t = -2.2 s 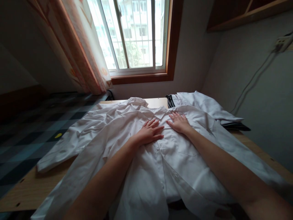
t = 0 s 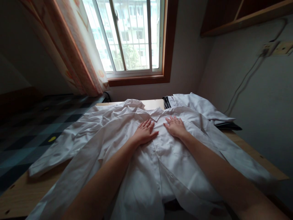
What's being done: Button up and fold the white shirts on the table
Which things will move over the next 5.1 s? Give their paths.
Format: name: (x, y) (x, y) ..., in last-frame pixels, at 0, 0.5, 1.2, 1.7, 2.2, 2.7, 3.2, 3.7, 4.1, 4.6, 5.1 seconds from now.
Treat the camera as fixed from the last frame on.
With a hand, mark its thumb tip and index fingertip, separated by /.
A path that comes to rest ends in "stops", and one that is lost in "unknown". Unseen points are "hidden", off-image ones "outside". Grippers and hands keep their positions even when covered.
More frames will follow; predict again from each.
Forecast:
left hand: (158, 132)/(154, 123) (159, 132)/(155, 123) (159, 133)/(155, 123) (151, 128)/(148, 121) (140, 128)/(138, 122) (134, 131)/(134, 124) (128, 130)/(128, 131) (147, 120)/(144, 115) (147, 119)/(145, 115) (148, 119)/(147, 115) (152, 124)/(151, 117)
right hand: (164, 124)/(166, 118) (171, 120)/(173, 112) (169, 114)/(172, 110) (157, 126)/(158, 121) stops

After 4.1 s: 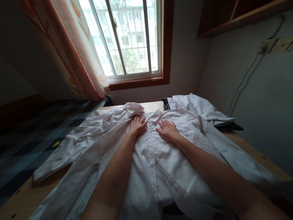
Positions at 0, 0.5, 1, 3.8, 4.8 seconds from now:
white long-sleeved button-up shirt: (155, 156) (156, 155) (158, 155) (153, 138) (153, 144)
left hand: (146, 122)/(145, 118) (147, 122)/(147, 117) (152, 126)/(151, 120) (123, 105)/(122, 101) (151, 135)/(150, 135)
right hand: (157, 128)/(158, 122) (151, 121)/(151, 116) (153, 115)/(152, 114) (176, 98)/(175, 96) (152, 136)/(156, 135)

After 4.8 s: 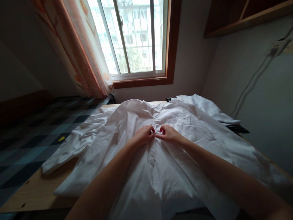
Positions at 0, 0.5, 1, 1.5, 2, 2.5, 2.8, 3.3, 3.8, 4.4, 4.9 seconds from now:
right hand: (155, 135)/(159, 134) (162, 133)/(161, 134) (163, 131)/(161, 133) (160, 130)/(159, 131) (161, 131)/(158, 131) (160, 134)/(158, 133) (160, 132)/(159, 135) (158, 134)/(159, 134) stops

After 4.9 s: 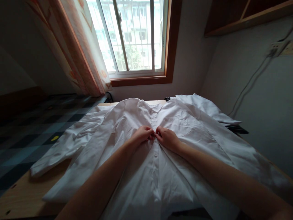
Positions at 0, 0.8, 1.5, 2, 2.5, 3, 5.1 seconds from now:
left hand: (154, 133)/(154, 136) (153, 133)/(154, 136) (154, 134)/(154, 129) (156, 134)/(155, 132) (152, 133)/(153, 128) (156, 131)/(158, 127) (159, 127)/(156, 120)
right hand: (156, 134)/(156, 134) (157, 134)/(156, 135) (157, 132)/(158, 137) (157, 132)/(157, 134) (158, 132)/(157, 137) (160, 130)/(156, 125) (157, 121)/(154, 119)

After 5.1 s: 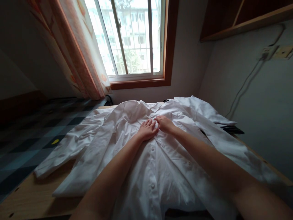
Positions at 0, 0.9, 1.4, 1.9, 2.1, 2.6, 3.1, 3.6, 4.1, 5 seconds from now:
right hand: (157, 123)/(153, 121) (179, 116)/(180, 113) (157, 123)/(157, 119) (162, 115)/(165, 111) (164, 114)/(164, 111) (154, 118)/(154, 114) (156, 113)/(159, 110) (159, 112)/(161, 109) (155, 125)/(155, 120) (155, 126)/(155, 121)

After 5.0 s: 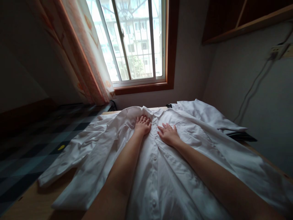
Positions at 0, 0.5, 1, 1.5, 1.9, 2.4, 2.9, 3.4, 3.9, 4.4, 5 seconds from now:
white long-sleeved button-up shirt: (157, 148) (157, 147) (157, 148) (157, 148) (157, 147) (157, 147) (158, 148) (157, 144) (158, 140) (159, 139) (156, 138)
left hand: (151, 124)/(149, 119) (146, 121)/(142, 115) (147, 118)/(141, 113) (143, 116)/(139, 112) (140, 115)/(139, 113) (150, 133)/(148, 128) (145, 133)/(142, 128) (146, 131)/(144, 126) (146, 128)/(142, 123) (150, 131)/(149, 126) (150, 130)/(147, 125)
right hand: (158, 132)/(158, 127) (158, 132)/(158, 127) (158, 132)/(158, 126) (157, 132)/(158, 127) (155, 133)/(158, 126) (159, 131)/(160, 126) (178, 125)/(175, 122) (166, 139)/(166, 133) (162, 134)/(163, 127) (161, 131)/(162, 124) (160, 128)/(161, 122)

